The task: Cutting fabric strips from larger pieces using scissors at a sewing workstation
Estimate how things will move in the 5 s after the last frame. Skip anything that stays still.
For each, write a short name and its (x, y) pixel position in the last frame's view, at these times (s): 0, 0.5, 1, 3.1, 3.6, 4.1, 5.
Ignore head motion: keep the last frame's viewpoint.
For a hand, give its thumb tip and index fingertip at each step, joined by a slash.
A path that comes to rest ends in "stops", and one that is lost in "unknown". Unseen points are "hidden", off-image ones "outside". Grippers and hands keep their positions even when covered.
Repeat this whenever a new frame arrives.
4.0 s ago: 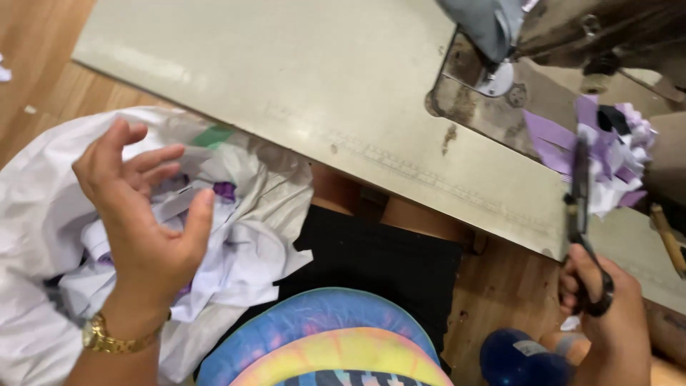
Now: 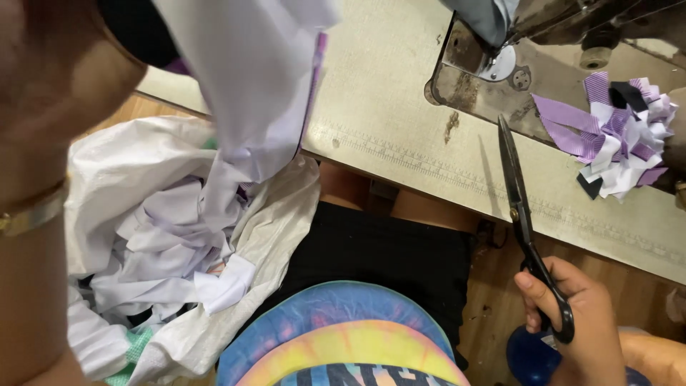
black tailor's scissors: (520, 217) (512, 211) (506, 218) (484, 227) (464, 226) (481, 228) (486, 211)
long white fabric with purple and black band: (247, 80) (278, 72) (321, 61) (317, 67) (317, 67) (322, 51) hidden
white fabric offcut with purple patch: hidden hidden hidden hidden (84, 196) (120, 237) (177, 304)
right hand: (515, 276)/(524, 290) (513, 272)/(522, 284) (507, 279)/(516, 296) (487, 297)/(491, 301) (467, 297)/(478, 303) (482, 296)/(492, 305) (488, 277)/(499, 289)

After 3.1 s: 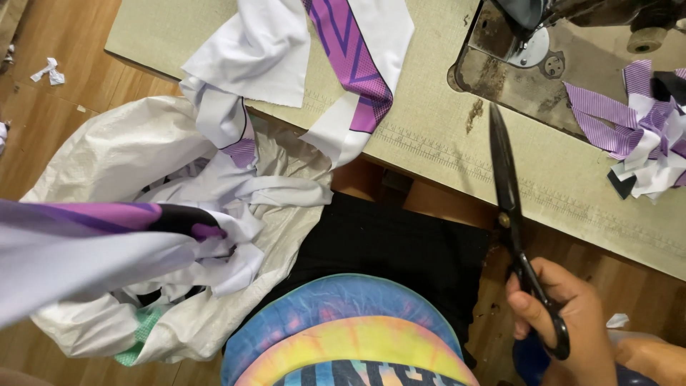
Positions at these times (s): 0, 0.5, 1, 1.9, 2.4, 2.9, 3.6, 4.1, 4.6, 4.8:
black tailor's scissors: (508, 221) (487, 218) (505, 221) (512, 205) (438, 242) (533, 170) (571, 240) (480, 57) (626, 120) (651, 125)
long white fabric with purple and black band: (338, 48) (338, 48) (345, 29) hidden hidden (287, 118) (361, 129) (378, 199) (325, 191) (358, 159)
white fabric offcut with purple patch: hidden (101, 172) (136, 215) (192, 284) stops
right hand: (508, 293)/(511, 297) (487, 292)/(498, 298) (502, 292)/(512, 301) (509, 273)/(520, 286) (458, 313)/(478, 309) (512, 237)/(522, 243) (573, 327)/(587, 323) (513, 135)/(518, 99) (656, 198)/(676, 161) (684, 211)/outside

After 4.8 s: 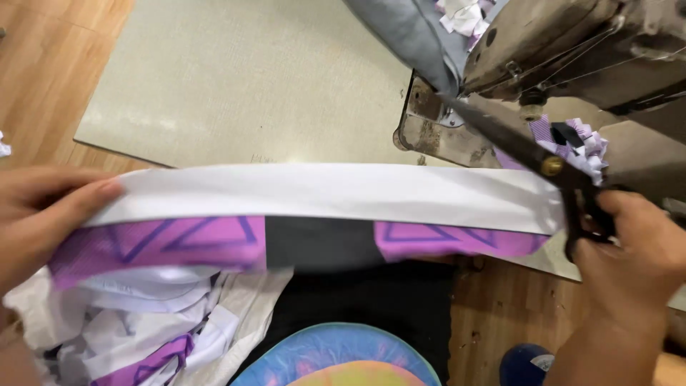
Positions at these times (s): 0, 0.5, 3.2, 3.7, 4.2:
black tailor's scissors: (551, 167) (400, 73) (510, 197) stops
long white fabric with purple and black band: (316, 214) (252, 226) (334, 338) (300, 316) (239, 254)
left hand: (115, 184)/(125, 183) (74, 282)/(83, 300) (343, 341)/(383, 322) (66, 345)/(116, 313) (50, 271)/(32, 243)
right hand: (590, 235)/(603, 195) (462, 99)/(465, 106) outside/(357, 337) (426, 310)/(418, 300) (394, 185)/(390, 181)

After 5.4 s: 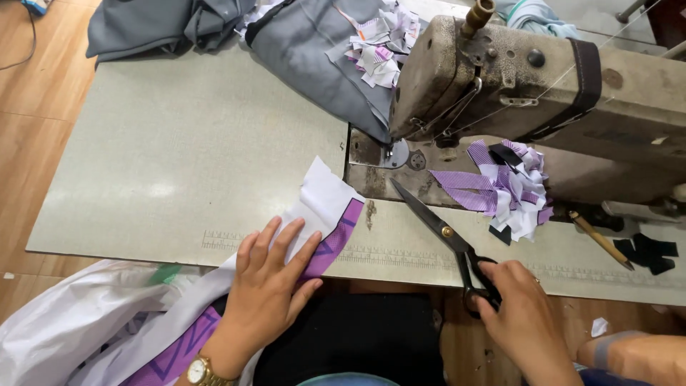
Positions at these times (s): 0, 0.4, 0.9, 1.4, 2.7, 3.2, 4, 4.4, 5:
black tailor's scissors: (448, 233) (433, 290) (413, 326) (402, 307) (390, 270) (386, 267) (406, 305) (404, 299) (392, 283)
long white fabric with purple and black band: (220, 289) (223, 296) (214, 305) (218, 301) (218, 290) (217, 291) (235, 289) stops
left hand: (319, 279)/(319, 235) (325, 283)/(323, 239) (318, 308)/(334, 257) (314, 306)/(334, 260) (305, 307)/(334, 259) (305, 308)/(337, 263) (335, 313)/(343, 250) (329, 313)/(343, 253) (319, 317)/(343, 261)
right hand: (478, 301)/(482, 267) (454, 337)/(454, 347) (449, 378)/outside (419, 365)/(427, 375) (410, 332)/(418, 339) (412, 323)/(417, 338) (452, 371)/(431, 373) (427, 368)/(439, 373) (416, 351)/(425, 359)

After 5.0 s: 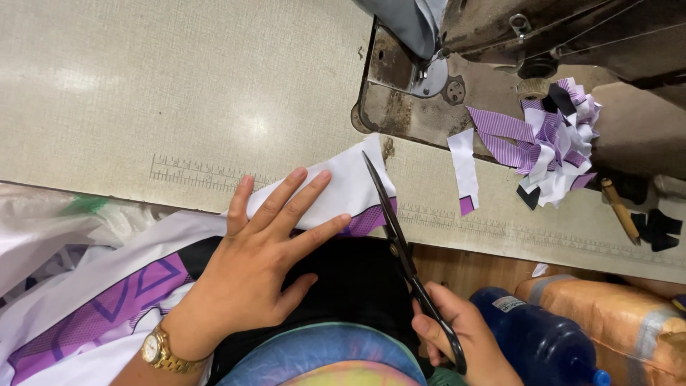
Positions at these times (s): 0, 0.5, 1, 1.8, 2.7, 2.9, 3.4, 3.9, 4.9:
black tailor's scissors: (401, 247) (397, 237) (460, 235) (407, 265) (398, 242) (390, 228) (471, 226) (420, 276) (409, 246)
long white fabric with purple and black band: (195, 241) (194, 242) (204, 246) (201, 250) (198, 249) (194, 250) (214, 256) (226, 251) (221, 248)
small white and purple cut strip: hidden (384, 179) (462, 175) (468, 183) stops
small white and purple cut strip: hidden hidden hidden hidden hidden (370, 175) (482, 174) (494, 178) (494, 178)
left hand: (309, 278)/(349, 219) (304, 281)/(347, 223) (332, 265)/(348, 203) (332, 261)/(346, 201) (324, 265)/(346, 204) (322, 265)/(346, 206) (350, 253)/(349, 191) (349, 252)/(342, 204) (335, 272)/(353, 229)
right hand: (413, 317)/(418, 322) (408, 302)/(416, 307) (463, 301)/(464, 308) (423, 335)/(432, 340) (417, 310)/(421, 316) (405, 292)/(416, 297) (473, 285)/(482, 303) (454, 351)/(433, 329) (422, 312)/(431, 317)

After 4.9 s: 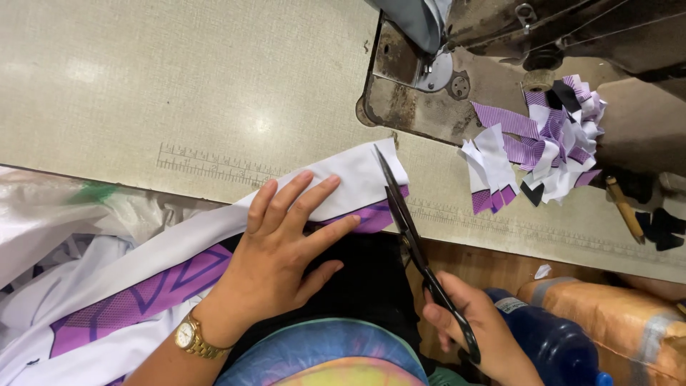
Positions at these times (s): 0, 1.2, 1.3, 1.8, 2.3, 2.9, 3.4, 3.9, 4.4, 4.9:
black tailor's scissors: (412, 240) (444, 268) (432, 278) (420, 261) (405, 231) (418, 219) (466, 252) (416, 242) (411, 233) (405, 226)
long white fabric with purple and black band: (225, 236) (235, 235) (234, 235) (231, 235) (227, 235) (227, 234) (238, 227) (236, 229) stops
small white and purple cut strip: hidden hidden hidden hidden hidden (408, 167) (477, 166) stops
left hand: (337, 263)/(356, 220) (345, 245)/(362, 193) (345, 248)/(362, 196) (340, 249)/(360, 199) (337, 253)/(361, 203) (333, 255)/(352, 199) (348, 243)/(351, 176) (349, 245)/(353, 179) (345, 253)/(361, 207) (343, 256)/(360, 211)
right hand: (424, 305)/(432, 311) (471, 339)/(454, 338) (460, 346)/(444, 339) (433, 324)/(444, 332) (419, 300)/(426, 305) (433, 282)/(448, 293) (482, 310)/(473, 312) (439, 317)/(441, 323) (432, 307)/(440, 316) (423, 296)/(437, 306)

